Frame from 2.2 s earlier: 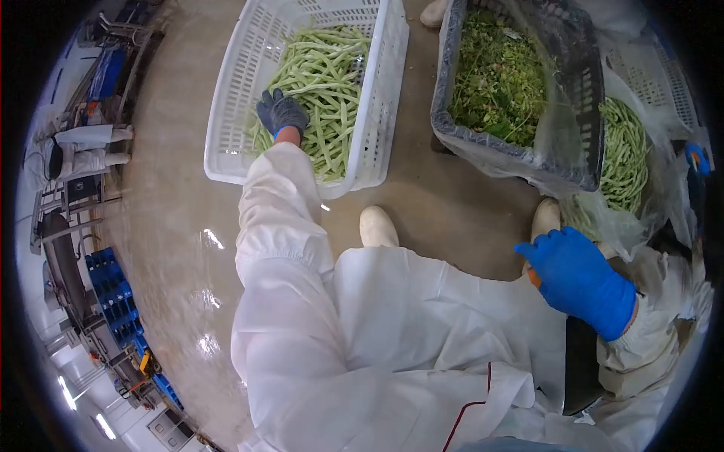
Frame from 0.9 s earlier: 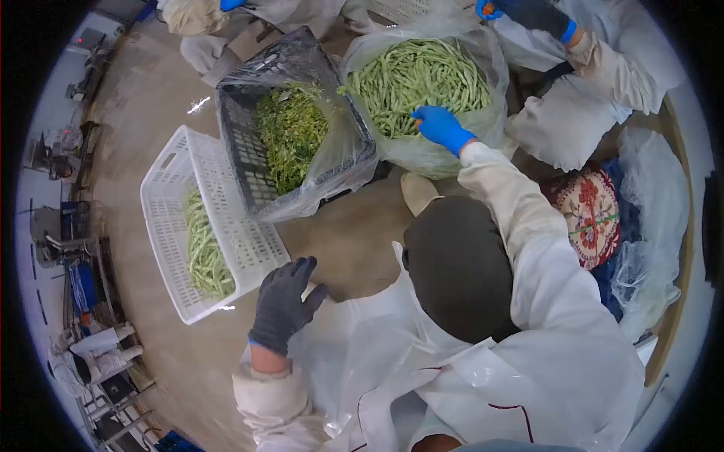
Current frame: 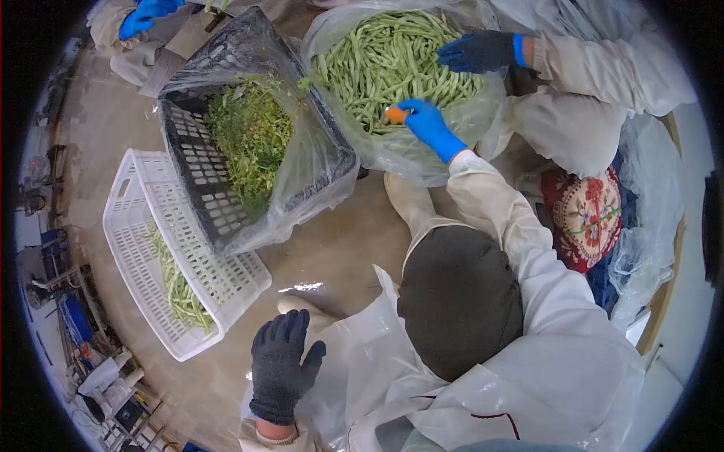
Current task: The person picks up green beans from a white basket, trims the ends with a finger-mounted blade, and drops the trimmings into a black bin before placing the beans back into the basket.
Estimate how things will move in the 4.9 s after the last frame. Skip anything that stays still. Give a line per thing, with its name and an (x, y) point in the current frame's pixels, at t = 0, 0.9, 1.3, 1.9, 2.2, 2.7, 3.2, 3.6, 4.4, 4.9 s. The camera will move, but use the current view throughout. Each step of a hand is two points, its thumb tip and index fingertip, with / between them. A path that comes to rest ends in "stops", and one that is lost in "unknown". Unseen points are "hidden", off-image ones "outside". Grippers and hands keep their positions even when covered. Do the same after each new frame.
bunch of green beans: hidden (397, 90) (403, 80) outside (282, 10) (213, 351) (207, 346) (186, 346) (152, 360) (143, 377)
left hand: (320, 348)/(302, 317) (323, 349)/(307, 315) (321, 355)/(304, 321) (310, 360)/(288, 332) (210, 358)/(154, 341) (199, 335)/(166, 301) (179, 354)/(136, 319) (148, 374)/(119, 334) (133, 351)/(129, 325) (122, 377)/(113, 355)
right hand: (395, 111)/(399, 109) (383, 104)/(403, 83) (387, 103)/(401, 87) (372, 6)/outside (231, 32)/outside (196, 369)/(177, 329) (172, 365)/(153, 315) (167, 348)/(156, 313) (141, 281)/(164, 272) (181, 332)/(199, 318)

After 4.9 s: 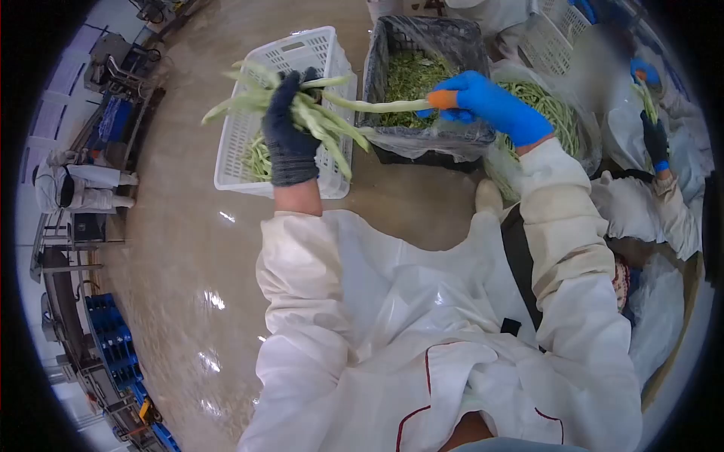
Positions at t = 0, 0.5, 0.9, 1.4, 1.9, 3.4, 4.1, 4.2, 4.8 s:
bunch of green beans: (296, 107) (331, 100) (350, 107) (362, 104) (352, 104) (378, 107) (202, 136) (210, 141) (267, 186)
left hand: (286, 85)/(293, 73) (348, 94)/(348, 78) (374, 113)/(369, 92) (379, 121)/(358, 93) (377, 103)/(357, 85) (398, 126)/(371, 97) (218, 116)/(196, 119) (223, 120)/(202, 124) (252, 163)/(258, 146)
right hand: (433, 97)/(428, 109) (410, 119)/(399, 116) (408, 153)/(394, 140) (437, 105)/(415, 91) (427, 94)/(410, 92) (416, 118)/(409, 104) (466, 81)/(460, 64) (455, 91)/(445, 79) (416, 303)/(420, 305)

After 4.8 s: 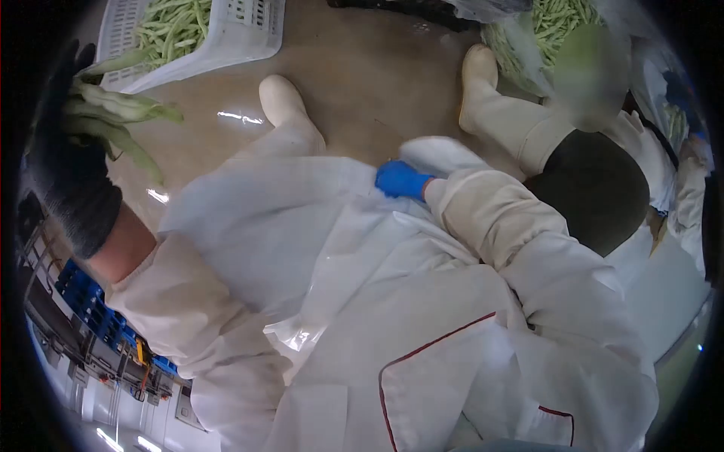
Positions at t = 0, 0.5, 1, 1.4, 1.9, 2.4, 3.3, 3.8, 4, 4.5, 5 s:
bunch of green beans: (102, 111) (136, 109) (127, 89) hidden hidden hidden hidden hidden hidden hidden hidden
small green bean piece: hidden (411, 143) (367, 66) hidden hidden hidden hidden hidden hidden hidden hidden
right hand: (377, 192)/(383, 194) (405, 161)/(409, 155) (374, 67)/(360, 56) unknown

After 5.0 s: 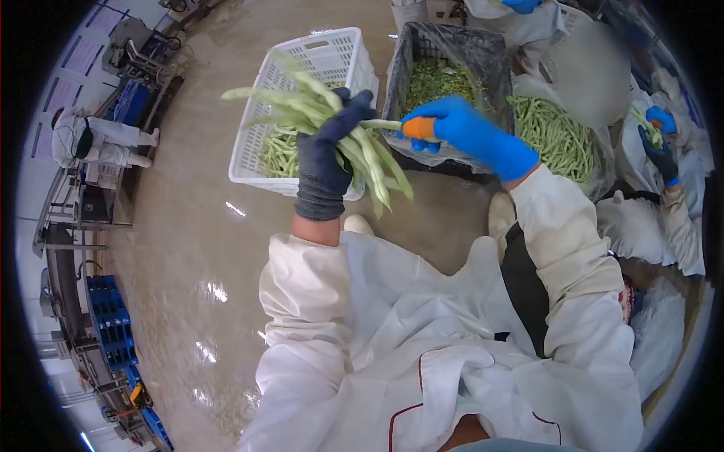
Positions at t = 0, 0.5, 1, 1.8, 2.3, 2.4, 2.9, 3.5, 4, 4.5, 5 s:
bunch of green beans: (334, 122) (338, 120) (364, 121) (334, 123) (325, 126) (323, 126) (259, 124) (326, 113) (354, 117) (401, 126) (403, 132)
left hand: (347, 112)/(346, 94) (356, 112)/(360, 95) (394, 142)/(379, 120) (345, 107)/(346, 91) (326, 109)/(329, 90) (330, 110)/(329, 93) (278, 108)/(264, 100) (347, 101)/(348, 88) (386, 119)/(378, 103) (405, 157)/(390, 126) (423, 162)/(415, 134)
right hand: (413, 128)/(401, 127) (434, 101)/(426, 113) (441, 120)/(416, 95) (457, 121)/(446, 108) (428, 138)/(413, 133) (429, 135)/(415, 130) (466, 95)/(461, 84) (403, 142)/(393, 127) (420, 159)/(406, 147) (450, 124)/(440, 112) (451, 127)/(439, 113)

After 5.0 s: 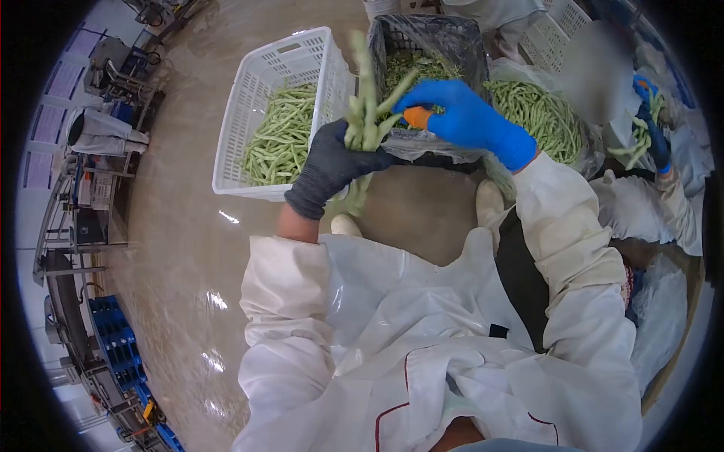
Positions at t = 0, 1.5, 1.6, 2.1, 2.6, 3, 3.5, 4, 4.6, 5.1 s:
bunch of green beans: (365, 130) (248, 137) (256, 135) (286, 136) (333, 152) (240, 158) (304, 130) (318, 130) (363, 128) (375, 137)
left hand: (388, 158)/(379, 130) (245, 121)/(251, 105) (254, 114)/(264, 100) (297, 111)/(298, 99) (355, 158)/(356, 139) (236, 131)/(229, 136) (311, 104)/(309, 95) (335, 118)/(346, 96) (389, 136)/(382, 129) (400, 159)/(387, 130)
right hand: (414, 120)/(400, 106) (397, 117)/(379, 98) (384, 130)/(367, 119) (382, 168)/(374, 163) (478, 35)/(479, 24) (469, 71)/(471, 49) (375, 161)/(364, 151) (385, 161)/(376, 163) (398, 161)/(396, 157) (415, 122)/(398, 108)

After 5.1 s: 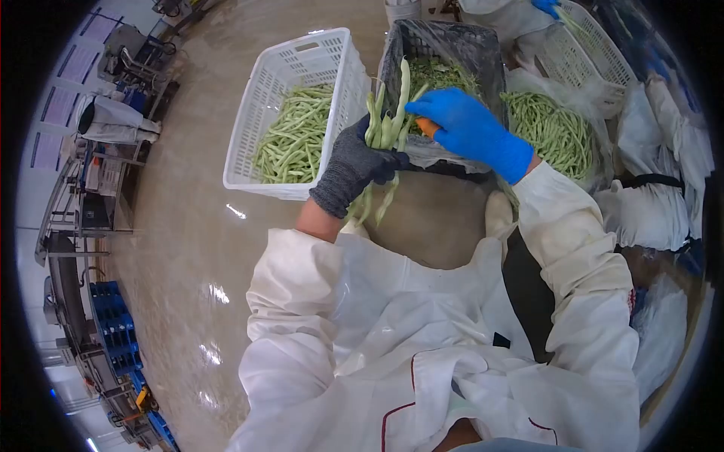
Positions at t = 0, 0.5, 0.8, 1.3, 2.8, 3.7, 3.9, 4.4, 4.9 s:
bunch of green beans: (385, 136) (332, 114) (247, 130) (297, 101) (389, 101) (340, 117) (271, 119) (349, 124) (376, 135)
left hand: (408, 159)/(397, 130) (357, 109)/(338, 82) (256, 118)/(240, 100) (321, 102)/(298, 93) (399, 141)/(386, 108) (359, 111)/(368, 96) (278, 99)/(277, 87) (374, 129)/(379, 110) (388, 162)/(381, 149)
right hand: (426, 124)/(409, 109) (418, 134)/(409, 133) (461, 114)/(452, 101) (448, 115)/(443, 106) (470, 88)/(454, 81) (427, 137)/(424, 138) (455, 120)/(452, 113) (427, 99)/(410, 66) (449, 84)/(436, 66)

